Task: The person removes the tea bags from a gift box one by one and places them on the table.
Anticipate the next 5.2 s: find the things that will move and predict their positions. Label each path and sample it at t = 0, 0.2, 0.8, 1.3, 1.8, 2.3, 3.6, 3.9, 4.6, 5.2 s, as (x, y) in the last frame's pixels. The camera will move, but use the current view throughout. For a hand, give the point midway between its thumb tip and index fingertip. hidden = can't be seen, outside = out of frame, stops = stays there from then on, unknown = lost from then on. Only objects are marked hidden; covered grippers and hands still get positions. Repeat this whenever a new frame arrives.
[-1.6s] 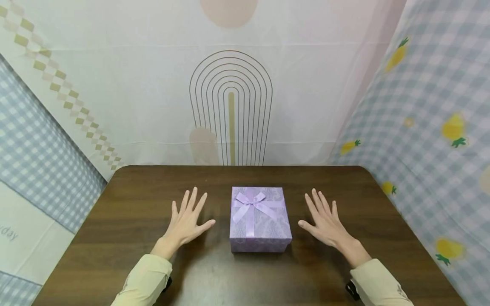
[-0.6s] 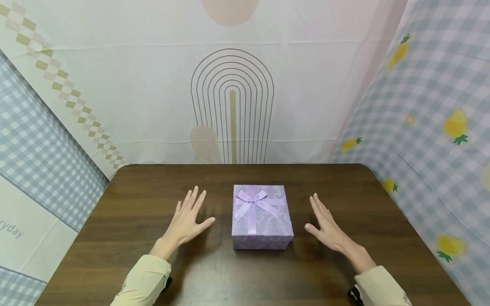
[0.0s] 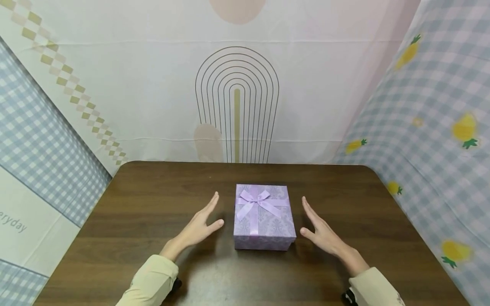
purple gift box lid with bow: (263, 211) (263, 211) (264, 211) (264, 211) (264, 211) (264, 209) (223, 197) (192, 201) (173, 225) (177, 230)
left hand: (223, 207) (237, 215) (240, 220) (239, 220) (240, 219) (240, 218) (196, 210) (164, 216) (149, 240) (155, 243)
right hand: (301, 213) (294, 216) (289, 220) (289, 220) (289, 220) (289, 219) (251, 206) (222, 212) (199, 232) (204, 237)

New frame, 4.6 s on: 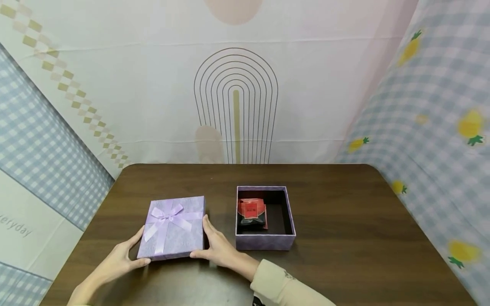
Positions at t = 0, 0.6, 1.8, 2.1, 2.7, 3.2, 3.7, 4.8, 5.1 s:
red and black tea bag: (252, 212) (252, 212) (252, 212) (252, 212) (248, 210) (248, 207) (252, 202) (291, 189) (300, 190)
left hand: (151, 242) (157, 245) (229, 220) (241, 222) stops
right hand: (200, 233) (205, 239) (267, 197) (264, 208) (259, 209) (253, 210) (260, 204) (303, 194) (313, 194)

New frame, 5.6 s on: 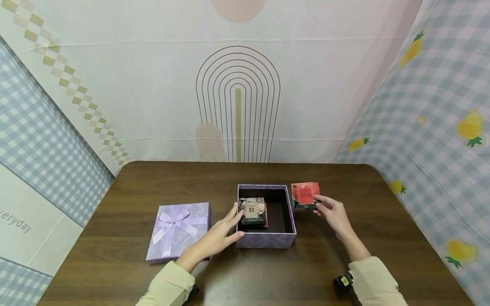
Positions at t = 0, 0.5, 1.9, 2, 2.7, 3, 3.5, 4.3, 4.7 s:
red and black tea bag: (305, 196) (302, 203) (299, 207) stops
right hand: (317, 199) (312, 204) (309, 213) (310, 213) (304, 200) (299, 196) (288, 194) (266, 200) (259, 204)

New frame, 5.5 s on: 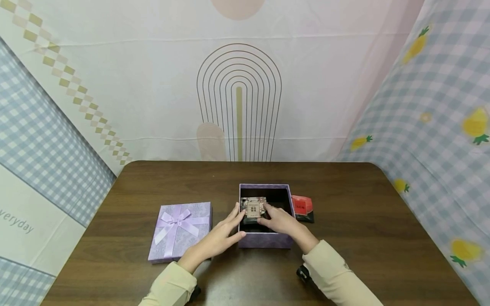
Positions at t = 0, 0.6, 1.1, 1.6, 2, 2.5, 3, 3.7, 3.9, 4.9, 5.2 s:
beige floral and black tea bag: (254, 210) (254, 209) (252, 207) (252, 206) (252, 206) (251, 205) (252, 206) (250, 205) (250, 205) (251, 202) (254, 198)

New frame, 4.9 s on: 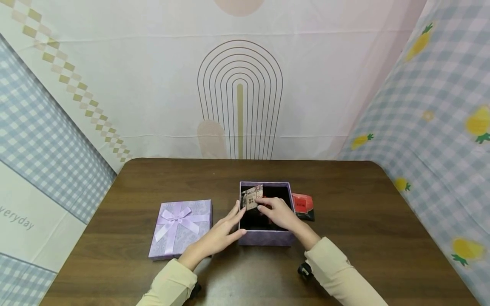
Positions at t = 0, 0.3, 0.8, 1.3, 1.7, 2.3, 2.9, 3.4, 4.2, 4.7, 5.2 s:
beige floral and black tea bag: (252, 200) (254, 197) (266, 193) (283, 194) (298, 196) (319, 196) (326, 201) (328, 204) stops
right hand: (257, 203) (263, 201) (276, 195) (294, 195) (308, 195) (330, 196) (336, 201) (338, 205) (341, 208) stops

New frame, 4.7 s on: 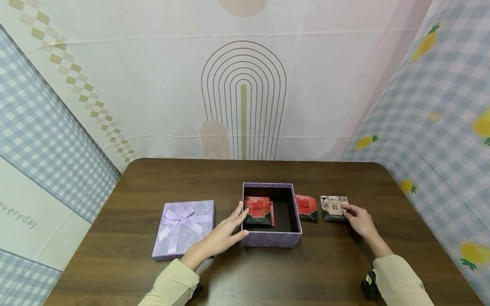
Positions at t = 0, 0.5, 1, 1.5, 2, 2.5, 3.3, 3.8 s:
right hand: (345, 209) (344, 211) (345, 211) (338, 204) (321, 201) (307, 193) (288, 197) (272, 199)

